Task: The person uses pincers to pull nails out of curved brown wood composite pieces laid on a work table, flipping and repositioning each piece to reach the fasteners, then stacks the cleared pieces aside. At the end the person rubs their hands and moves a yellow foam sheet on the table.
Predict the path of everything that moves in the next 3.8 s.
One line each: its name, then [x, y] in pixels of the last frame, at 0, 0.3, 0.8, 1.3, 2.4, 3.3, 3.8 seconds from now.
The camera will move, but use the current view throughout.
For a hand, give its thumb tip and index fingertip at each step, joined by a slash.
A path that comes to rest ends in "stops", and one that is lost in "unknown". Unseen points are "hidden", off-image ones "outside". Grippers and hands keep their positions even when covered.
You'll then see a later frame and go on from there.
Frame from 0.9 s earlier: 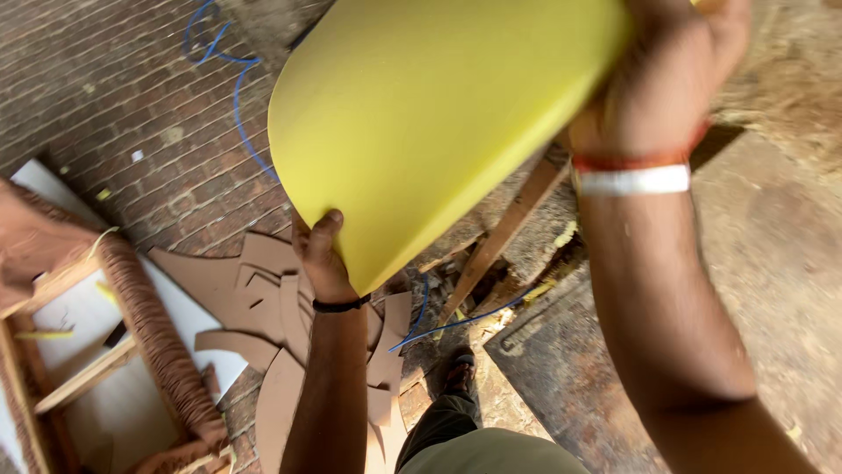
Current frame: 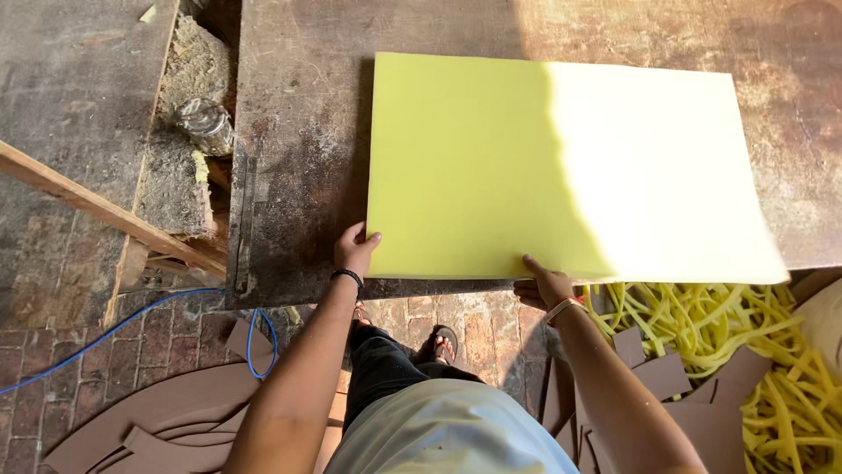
yellow foam sheet: [559, 169] [566, 160] [534, 150] [545, 167] [517, 182] stops
left hand: [382, 229]/[370, 215] [387, 245]/[369, 228] [359, 251]/[344, 235] [347, 265]/[336, 247] [399, 304]/[409, 236] [391, 308]/[404, 239] [378, 296]/[377, 257]
right hand: [528, 255]/[526, 264] [537, 259]/[536, 265] [509, 273]/[505, 285] [496, 273]/[494, 285] [415, 293]/[442, 255] [431, 295]/[446, 277] [441, 273]/[448, 255]

